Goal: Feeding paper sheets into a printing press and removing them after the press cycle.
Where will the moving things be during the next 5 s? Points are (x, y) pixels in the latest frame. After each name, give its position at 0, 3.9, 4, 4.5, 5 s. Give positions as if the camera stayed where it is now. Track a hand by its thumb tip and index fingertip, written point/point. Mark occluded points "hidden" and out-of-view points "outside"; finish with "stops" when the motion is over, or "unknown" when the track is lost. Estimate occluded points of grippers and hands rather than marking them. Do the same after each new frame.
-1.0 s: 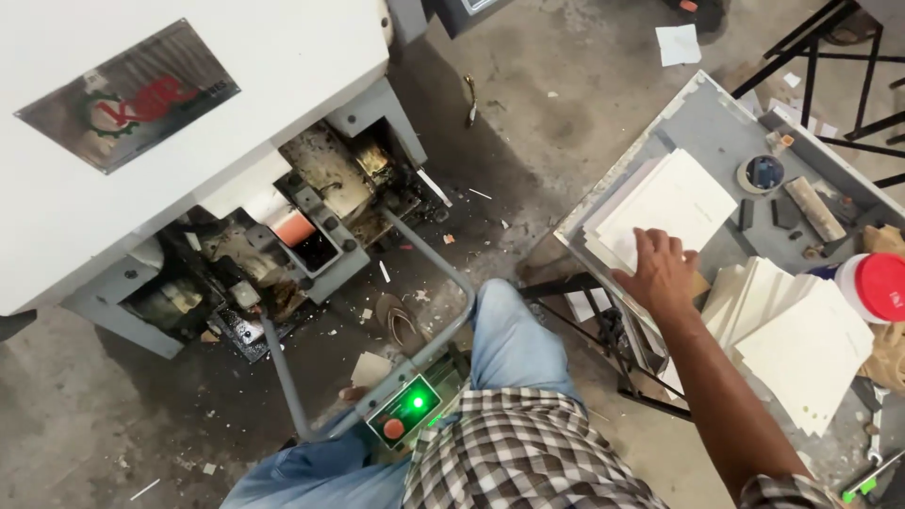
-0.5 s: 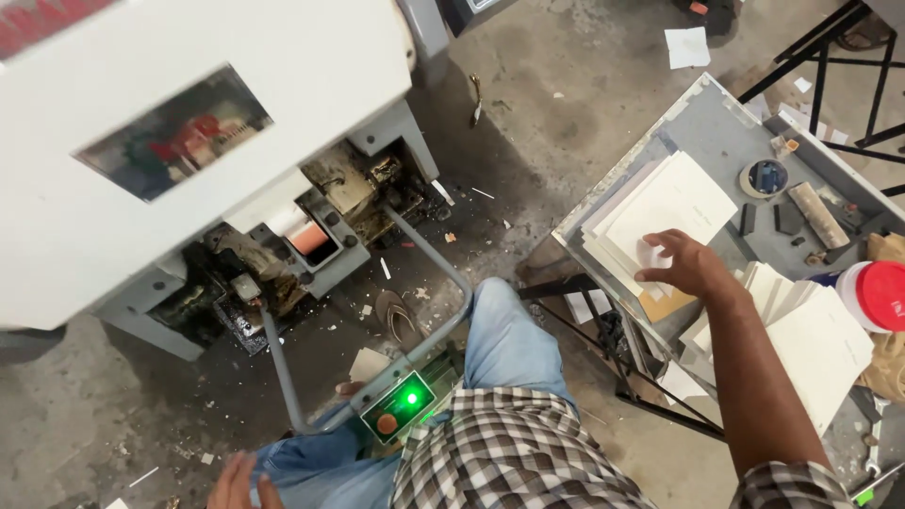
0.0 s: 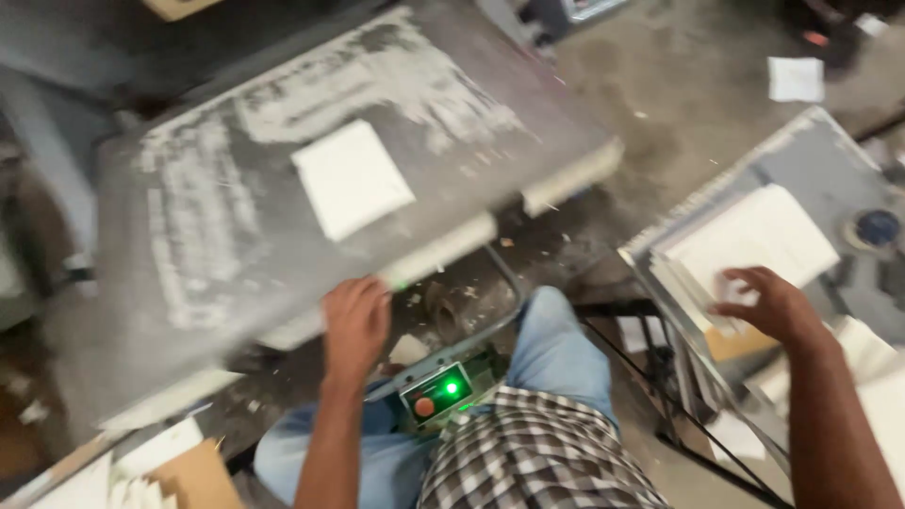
white paper sheet: (758, 250) hidden hidden (322, 121) (383, 226)
white paper sheet: hidden (749, 255) (749, 255) (755, 248) (774, 240)
left hand: (385, 300)/(383, 284) (273, 426)/(257, 415) (273, 426)/(257, 415) (352, 324)/(359, 306) (421, 277)/(405, 253)
right hand: (712, 313)/(729, 274) (698, 312)/(715, 275) (699, 313)/(715, 275) (714, 306)/(730, 277) (755, 280)/(750, 274)

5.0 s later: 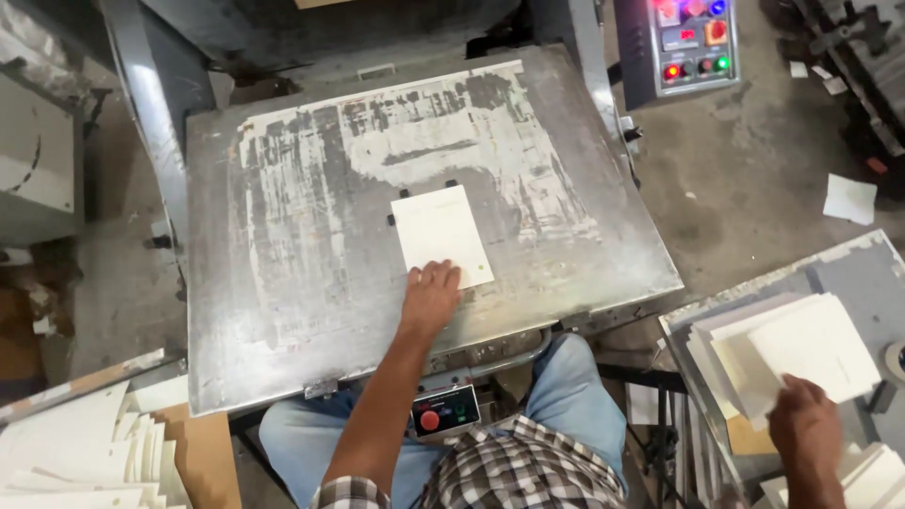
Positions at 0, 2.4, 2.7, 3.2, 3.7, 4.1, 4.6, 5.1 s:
white paper sheet: (441, 238) outside stops
white paper sheet: (813, 353) (443, 159) (466, 118) (465, 297) (484, 302) (591, 158) (475, 252) (458, 232)
left hand: (459, 295)/(449, 268) outside (273, 437)/(257, 414) (429, 337)/(444, 336) (438, 342)/(452, 346) (451, 376)/(451, 357) (477, 395)/(476, 380) (482, 401)/(479, 387)
right hand: (786, 387)/(781, 380) (477, 163)/(455, 156) (498, 160)/(492, 143) (511, 320)/(501, 312) (520, 331)/(509, 319) (604, 225)/(612, 201) (499, 289)/(482, 271) (483, 267)/(467, 249)

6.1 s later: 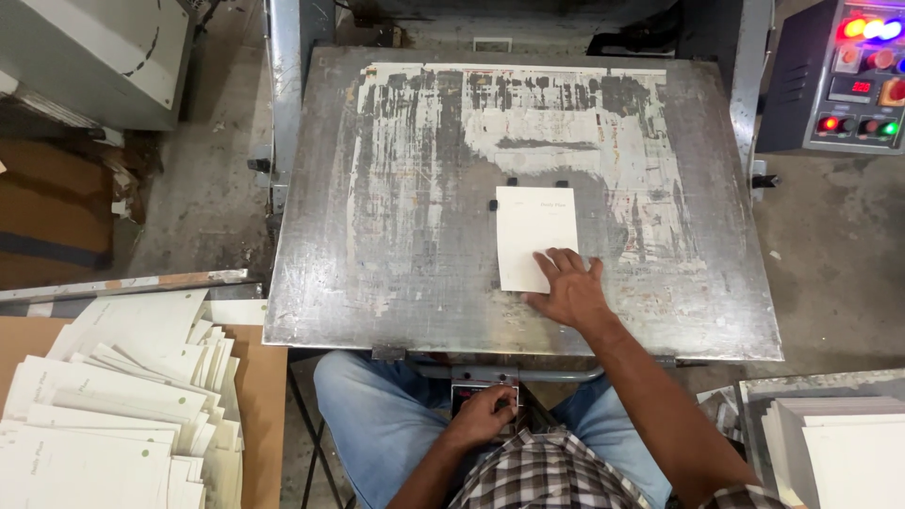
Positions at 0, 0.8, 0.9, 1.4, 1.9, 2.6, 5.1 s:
white paper sheet: (537, 236) (527, 172) (534, 123) (534, 123) (534, 123) (534, 123) hidden
white paper sheet: (860, 467) (860, 467) (860, 467) (860, 467) (878, 469) (904, 475) (558, 249)
left hand: (516, 411)/(514, 394) (503, 406)/(504, 390) (498, 405)/(501, 390) (477, 402)/(484, 388) (475, 402)/(479, 388) (545, 331)/(549, 321) unknown
right hand: (533, 292)/(541, 254) (538, 196)/(562, 157) (560, 182)/(585, 141) (727, 402)/(749, 390) (781, 483)/(825, 467) (813, 497)/(829, 478) (546, 277)/(563, 243)

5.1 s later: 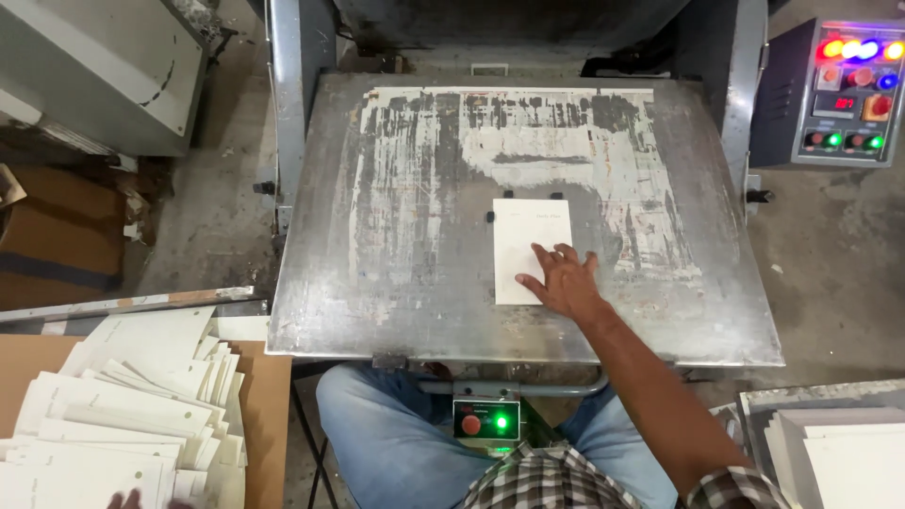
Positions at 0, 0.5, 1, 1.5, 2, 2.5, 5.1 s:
white paper sheet: (532, 250) hidden hidden hidden (558, 117) (519, 237) hidden
white paper sheet: (860, 474) (860, 474) (877, 467) (884, 471) (892, 485) outside hidden
right hand: (521, 278)/(538, 246) (569, 276)/(579, 249) (741, 460)/(791, 448) (770, 490)/(796, 470) outside/(811, 485) (877, 499)/(869, 485) (560, 229)/(572, 199)

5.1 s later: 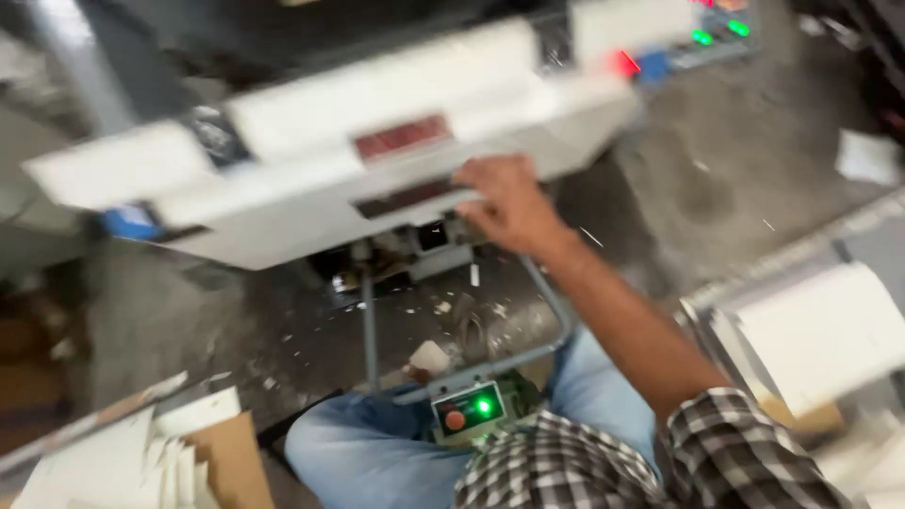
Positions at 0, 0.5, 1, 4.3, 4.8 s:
white paper sheet: (823, 336) (813, 304) (818, 313) (397, 179) hidden
right hand: (462, 212)/(462, 179) (692, 337)/(728, 306) (750, 366)/(759, 340) (430, 200)/(434, 159) (567, 295)/(567, 278)

